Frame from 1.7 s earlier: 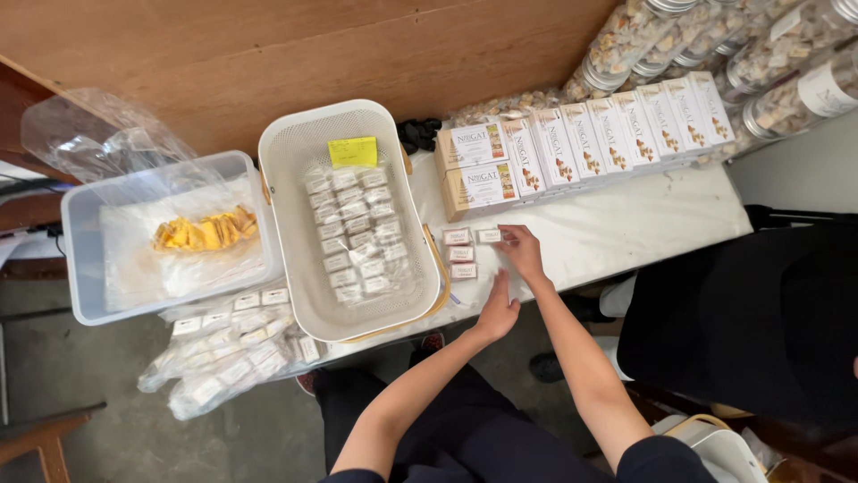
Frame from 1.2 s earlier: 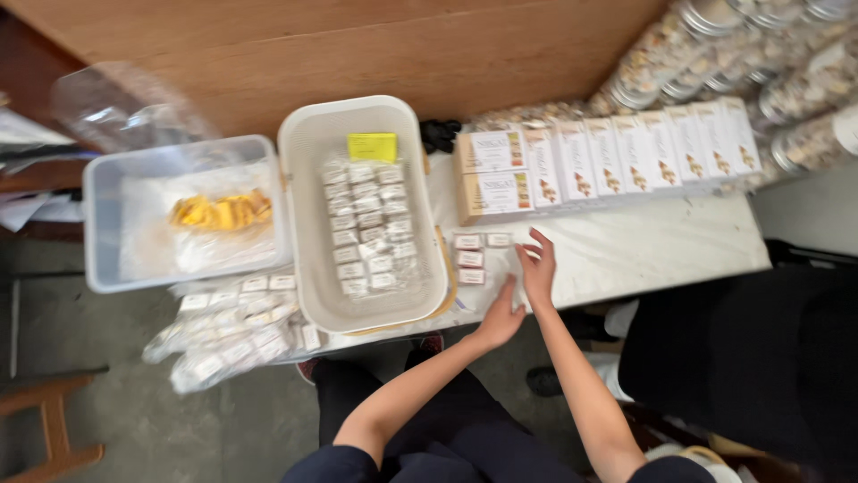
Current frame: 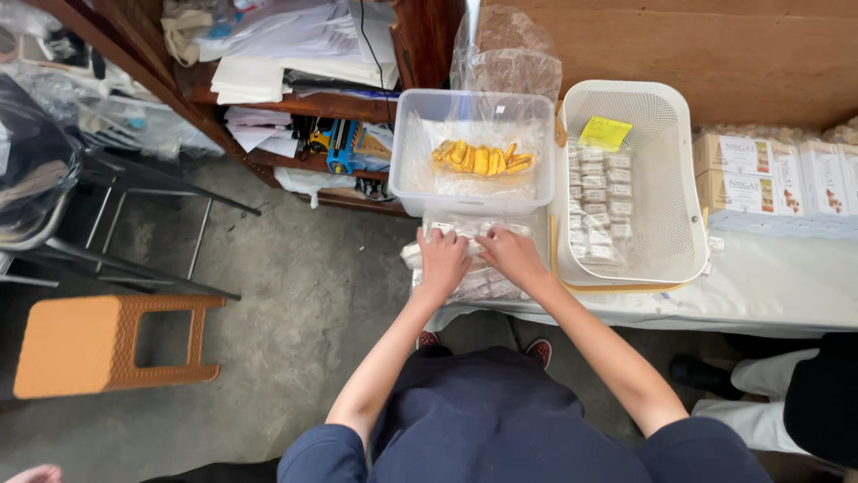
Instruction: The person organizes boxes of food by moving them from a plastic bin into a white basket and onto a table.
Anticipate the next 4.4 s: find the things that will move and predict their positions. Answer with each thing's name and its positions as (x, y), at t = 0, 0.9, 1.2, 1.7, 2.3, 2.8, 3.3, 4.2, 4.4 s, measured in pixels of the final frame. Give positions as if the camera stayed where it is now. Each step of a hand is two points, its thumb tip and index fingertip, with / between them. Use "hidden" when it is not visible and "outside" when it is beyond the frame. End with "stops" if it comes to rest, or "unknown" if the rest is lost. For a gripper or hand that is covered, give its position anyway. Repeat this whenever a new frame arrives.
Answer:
small white nougat box: hidden (762, 313) (741, 290) (713, 273) (706, 252) stops
small white nougat box: hidden hidden hidden hidden hidden hidden hidden (794, 288) (754, 283)
left hand: (468, 260)/(464, 245) (768, 364)/(742, 310) (742, 323)/(721, 288) (732, 281)/(703, 255) (673, 310)/(676, 301) (488, 239)/(490, 228) (494, 249)/(491, 240) (798, 328)/(789, 286) (753, 313)/(743, 279)
right hand: (484, 254)/(479, 244) (771, 327)/(790, 314) (767, 309)/(773, 290) (752, 278)/(756, 257) (721, 298)/(707, 296) (514, 237)/(499, 234) (506, 248)/(505, 242) (785, 298)/(799, 290) (753, 290)/(763, 282)

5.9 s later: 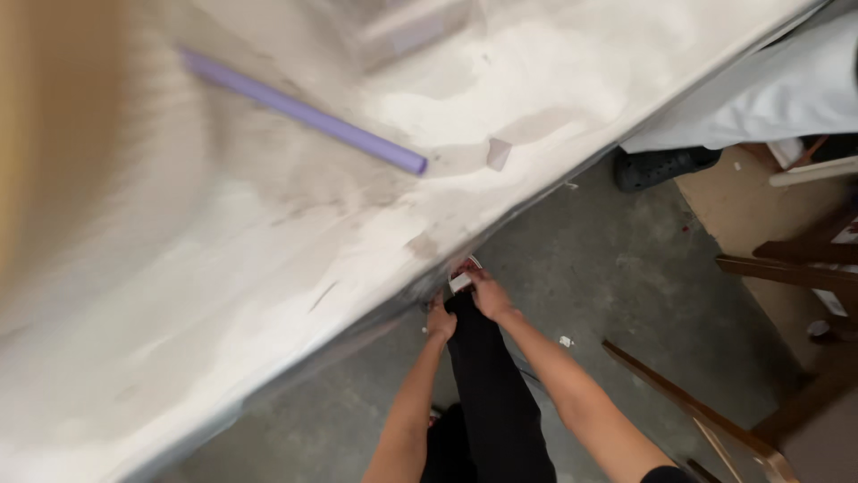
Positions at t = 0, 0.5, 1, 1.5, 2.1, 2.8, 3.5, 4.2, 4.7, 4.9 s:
small white nougat box: (460, 282) (479, 287) (634, 309) outside outside outside outside outside stops
left hand: (452, 310)/(439, 288) (480, 286)/(471, 281) unknown
right hand: (472, 291)/(463, 271) (489, 292)/(489, 282) unknown

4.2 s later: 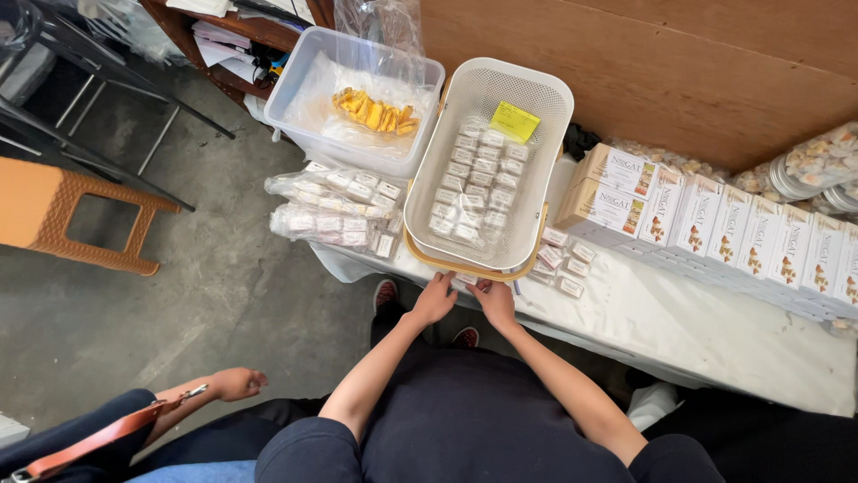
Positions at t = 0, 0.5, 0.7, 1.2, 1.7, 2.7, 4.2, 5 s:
clear bag of pink nougat boxes: (323, 225) (323, 225) (323, 225) (323, 225) (323, 225) (308, 231) (456, 156) (456, 156)
narrow clear bag of cream nougat boxes: (328, 199) (328, 199) (328, 199) (326, 194) (329, 193) (344, 199) (343, 192) (343, 210)
left hand: (457, 291)/(454, 271) (398, 262)/(408, 254) (305, 195)/(308, 180) (289, 179)/(301, 175) (299, 186)/(298, 172) (300, 189)/(310, 155) (319, 185)/(320, 183) (314, 221)/(319, 197)
right hand: (465, 283)/(478, 289) (449, 307)/(465, 298) (354, 239)/(369, 226) (321, 183)/(332, 192) (321, 173)/(334, 169) (315, 250)/(321, 226) (335, 195)/(338, 162) (336, 196)/(345, 194)

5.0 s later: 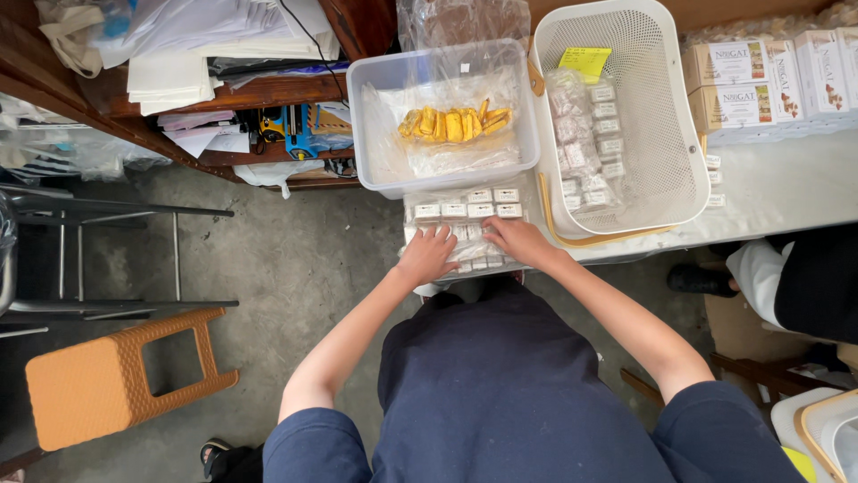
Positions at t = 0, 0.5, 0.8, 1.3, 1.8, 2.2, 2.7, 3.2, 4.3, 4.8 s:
narrow clear bag of cream nougat boxes: (469, 241) (461, 243) (463, 237) (464, 239) (466, 241) (466, 243) (468, 244) (532, 193) (607, 126) (598, 123)
clear bag of dark-labelled white boxes: (468, 204) (468, 204) (468, 204) (468, 204) (468, 204) (468, 204) (468, 204) (468, 204) (468, 204) (449, 215)
left hand: (459, 268)/(450, 242) (447, 267)/(441, 233) (461, 253)/(444, 230) (461, 250)/(459, 230) (464, 256)/(462, 237) (462, 263)/(460, 239) (462, 266)/(459, 244) (525, 215)/(539, 172) (618, 116)/(617, 113) (403, 220)/(382, 217)
right hand: (483, 235)/(483, 227) (477, 229)/(479, 238) (469, 224)/(470, 219) (469, 264)/(463, 239) (466, 242)/(469, 242) (464, 241)/(467, 239) (464, 244)/(468, 250) (548, 215)/(545, 200) (618, 129)/(620, 111) (485, 212)/(508, 189)

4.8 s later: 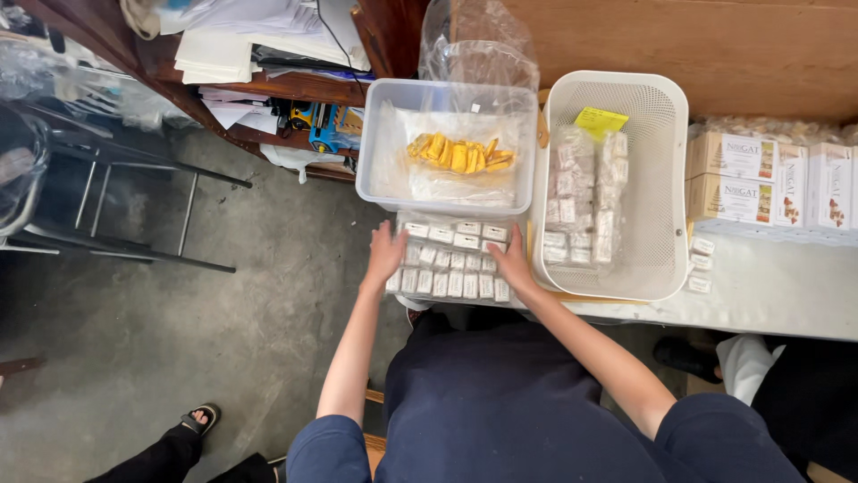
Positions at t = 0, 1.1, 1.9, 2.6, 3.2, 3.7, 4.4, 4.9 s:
clear bag of dark-labelled white boxes: (453, 235) (597, 187) (595, 195) (594, 197) (594, 197) (594, 197) hidden hidden
large clear bag of white nougat boxes: (449, 274) (449, 274) (449, 274) (449, 274) (437, 273) (408, 284) (532, 212) (610, 172)
left hand: (408, 230)/(389, 222) (603, 158)/(588, 110) (583, 178)/(588, 145) (418, 200)/(431, 191) (395, 285)/(385, 294) (369, 287)/(368, 291) (505, 211)/(474, 161) (588, 153)/(573, 130)
right hand: (487, 241)/(515, 224) (593, 241)/(609, 207) (605, 225)/(620, 213) (470, 256)/(460, 244) (421, 284)/(433, 235) (386, 293)/(404, 262) (549, 189)/(561, 184) (658, 143)/(665, 145)

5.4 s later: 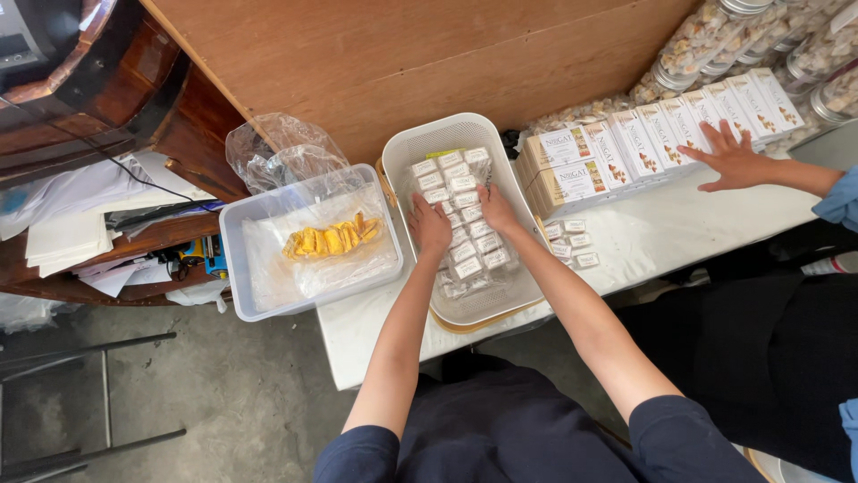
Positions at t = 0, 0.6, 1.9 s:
left hand: (437, 204)/(414, 195) (428, 237)/(417, 208) (422, 291)/(408, 254)
right hand: (479, 183)/(487, 185) (516, 183)/(514, 173) (519, 227)/(527, 220)

